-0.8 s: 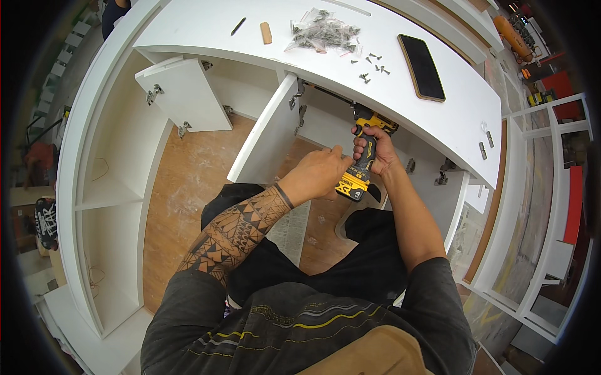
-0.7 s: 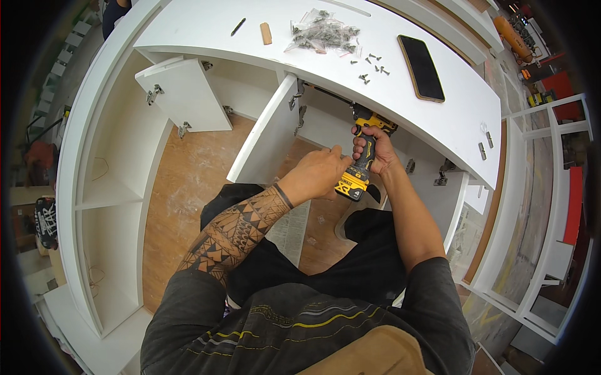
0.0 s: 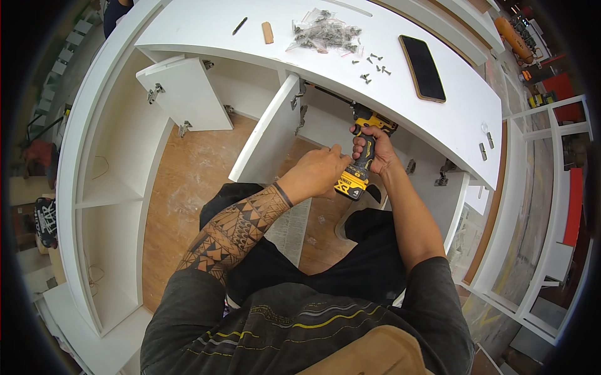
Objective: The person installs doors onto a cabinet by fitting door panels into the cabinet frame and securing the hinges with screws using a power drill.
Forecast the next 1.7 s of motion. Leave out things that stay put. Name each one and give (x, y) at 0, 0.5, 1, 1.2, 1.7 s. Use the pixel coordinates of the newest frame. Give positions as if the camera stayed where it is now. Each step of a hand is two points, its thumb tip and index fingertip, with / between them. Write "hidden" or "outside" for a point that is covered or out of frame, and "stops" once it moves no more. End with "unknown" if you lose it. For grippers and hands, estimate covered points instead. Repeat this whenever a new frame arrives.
yellow and black cordless drill: (364, 150) (368, 155) (334, 212) (324, 225) (305, 248)
left hand: (329, 188)/(346, 161) (330, 194)/(350, 164) (332, 194)/(332, 173) (358, 210)/(340, 203) (304, 283)/(299, 224)
right hand: (364, 128)/(354, 129) (362, 134)/(352, 136) (330, 200)/(329, 200) (314, 217)/(317, 212) (301, 249)/(328, 227)

